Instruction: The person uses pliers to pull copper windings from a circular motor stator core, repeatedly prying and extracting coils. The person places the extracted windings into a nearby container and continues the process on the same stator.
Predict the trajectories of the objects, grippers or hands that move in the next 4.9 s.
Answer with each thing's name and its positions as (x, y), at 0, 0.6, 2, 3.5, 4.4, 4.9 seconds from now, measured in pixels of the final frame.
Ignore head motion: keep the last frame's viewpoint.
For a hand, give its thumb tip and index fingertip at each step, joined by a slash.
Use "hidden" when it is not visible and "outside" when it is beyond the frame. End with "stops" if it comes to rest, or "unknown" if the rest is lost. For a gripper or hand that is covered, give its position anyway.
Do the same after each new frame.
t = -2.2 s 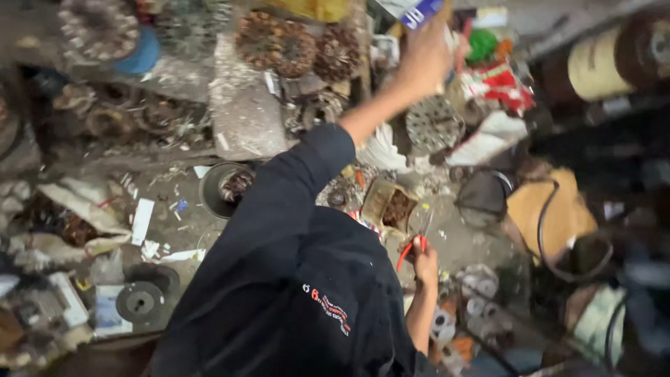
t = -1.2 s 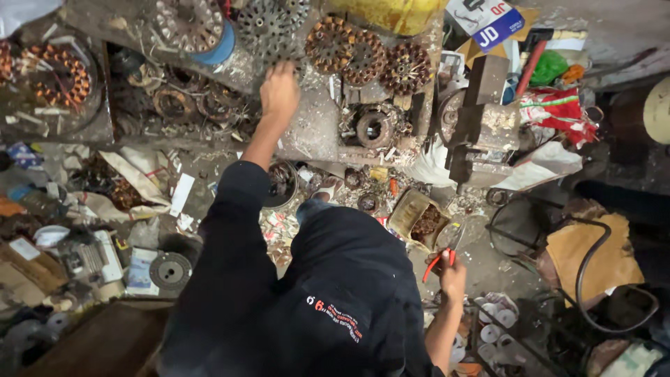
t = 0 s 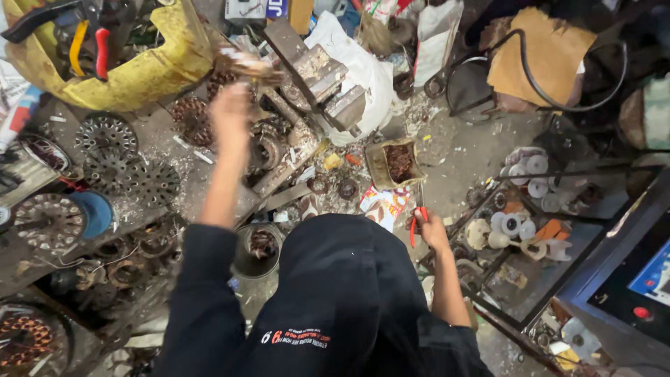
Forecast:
red-handled long-nose pliers: (420, 213) (424, 221) (376, 136) (370, 149) (407, 209) (381, 178)
stator with orange copper windings: (249, 66) (321, 90) (332, 104) (332, 104) (312, 108) (325, 104)
left hand: (241, 87)/(249, 92) (295, 65)/(294, 55) (327, 71)/(325, 72) (325, 70)/(322, 72) (306, 69)/(296, 67) (320, 72)/(305, 74)
right hand: (416, 207)/(410, 210) (423, 214)/(416, 218) (376, 149)/(373, 149) (373, 156)/(381, 153) (402, 213)/(403, 211) (380, 177)/(384, 178)

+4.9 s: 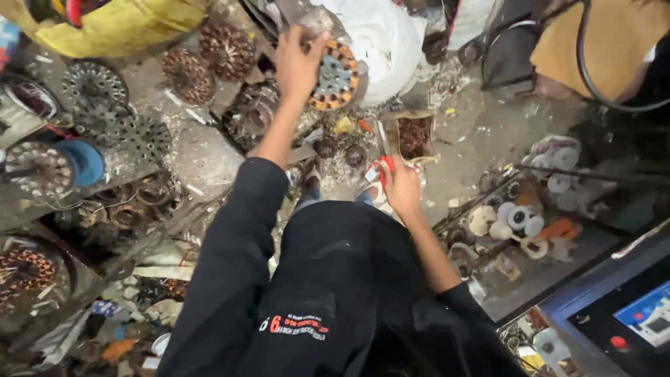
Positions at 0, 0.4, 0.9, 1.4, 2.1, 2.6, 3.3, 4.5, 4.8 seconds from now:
red-handled long-nose pliers: (384, 162) (366, 130) (385, 168) (399, 187) (349, 128) (407, 231) (362, 121) (373, 144) (365, 125)
stator with orange copper windings: (330, 74) (338, 78) (320, 79) (321, 77) (333, 79) (311, 79) (335, 78) (329, 77) (334, 80)
left hand: (326, 36)/(309, 35) (334, 39)/(330, 39) (314, 35)/(306, 34) (314, 44)/(300, 36) (326, 35)/(322, 39) (293, 38)/(300, 42) (327, 38)/(324, 35) (323, 33)/(318, 27) (326, 36)/(323, 32)
right hand: (382, 161)/(388, 162) (358, 139)/(359, 135) (381, 168)/(384, 156) (395, 183)/(393, 185) (348, 132)/(351, 126) (398, 219)/(400, 222) (364, 136)/(370, 139) (374, 151)/(381, 152) (361, 134)/(370, 138)

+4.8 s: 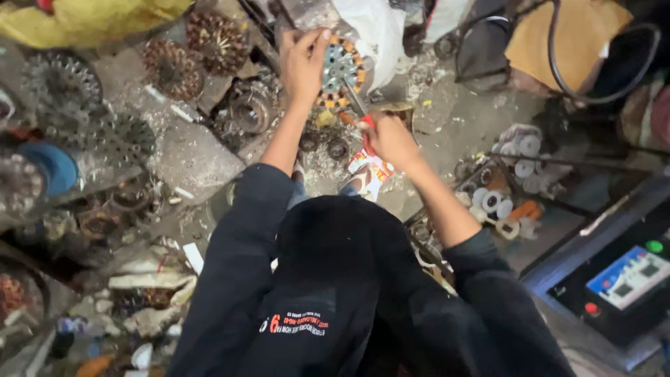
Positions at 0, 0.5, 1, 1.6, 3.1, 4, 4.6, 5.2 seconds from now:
red-handled long-nose pliers: (364, 117) (345, 119) (372, 147) (398, 172) (353, 118) (404, 229) (365, 125) (373, 129)
stator with orange copper windings: (336, 72) (325, 67) (319, 63) (320, 68) (323, 62) (311, 71) (327, 69) (332, 74)
left hand: (329, 26)/(324, 22) (325, 15)/(314, 12) (320, 15)/outside (317, 24)/(302, 15) (318, 15)/(311, 8) (297, 24)/(298, 24) (319, 21)/(312, 19) (320, 33)/(315, 33)
right hand: (361, 127)/(369, 131) (338, 110)/(331, 116) (366, 165)/(368, 161) (388, 173)/(389, 169) (349, 103)/(345, 112) (398, 211)/(395, 216) (361, 132)/(371, 129) (378, 142)/(386, 142)

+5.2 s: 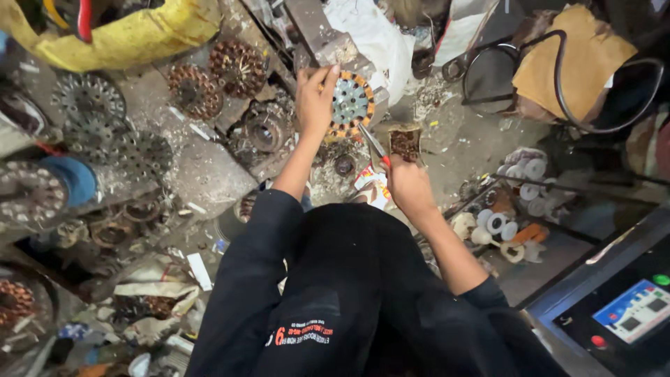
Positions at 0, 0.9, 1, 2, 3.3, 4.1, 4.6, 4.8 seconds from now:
red-handled long-nose pliers: (382, 156) (348, 144) (340, 145) (412, 218) (355, 145) (406, 266) (400, 180) (383, 158)
stator with orange copper windings: (347, 104) (330, 97) (333, 89) (327, 106) (342, 101) (327, 94) (341, 98) (345, 99)
left hand: (337, 67)/(332, 65) (327, 56)/(319, 52) (321, 58)/(315, 60) (320, 65)/(311, 52) (345, 59)/(336, 50) (309, 60)/(305, 54) (339, 56)/(330, 51) (341, 58)/(333, 52)
right hand: (387, 168)/(394, 168) (341, 149)/(338, 157) (340, 159)/(340, 153) (401, 209)/(402, 208) (357, 152)/(361, 139) (407, 245)/(404, 246) (396, 180)/(398, 178) (382, 164)/(390, 163)

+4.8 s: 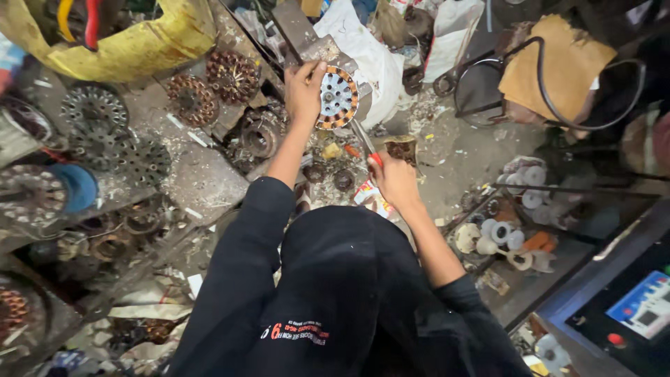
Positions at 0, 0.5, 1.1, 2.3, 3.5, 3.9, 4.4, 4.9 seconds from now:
red-handled long-nose pliers: (373, 155) (371, 149) (349, 142) (382, 175) (352, 146) (386, 187) (419, 227) (376, 154)
stator with orange copper windings: (332, 97) (339, 100) (329, 97) (331, 101) (332, 105) (310, 105) (324, 102) (341, 106)
left hand: (326, 59)/(319, 56) (331, 66)/(327, 65) (324, 55)/(318, 54) (327, 65)/(322, 59) (323, 70)/(316, 67) (305, 65)/(302, 64) (313, 68)/(297, 64) (330, 70)/(325, 67)
right hand: (372, 160)/(380, 160) (367, 152)/(366, 155) (349, 148)/(353, 141) (380, 177)/(383, 175) (349, 152)/(350, 143) (387, 200)/(388, 194) (408, 217)/(407, 221) (378, 161)/(384, 163)

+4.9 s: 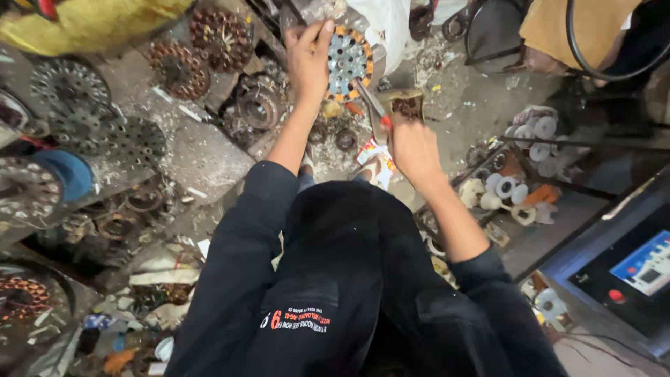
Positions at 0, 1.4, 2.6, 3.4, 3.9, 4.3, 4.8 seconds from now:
red-handled long-nose pliers: (382, 117) (410, 184) (401, 112) (383, 116) (374, 107) (369, 129) (418, 218)
stator with orange copper windings: (343, 64) (323, 61) (348, 62) (343, 57) (339, 59) (329, 58) (315, 58)
left hand: (329, 21)/(323, 17) (312, 22)/(296, 16) (339, 25)/(334, 20) (336, 21)/(330, 16) (332, 21)/(325, 16) (325, 17)/(314, 11) (295, 20)/(280, 15)
right hand: (384, 125)/(391, 126) (403, 174)/(400, 177) (405, 126)/(409, 122) (382, 118)/(376, 124) (367, 111)/(368, 105) (378, 133)/(375, 119) (415, 199)/(415, 204)

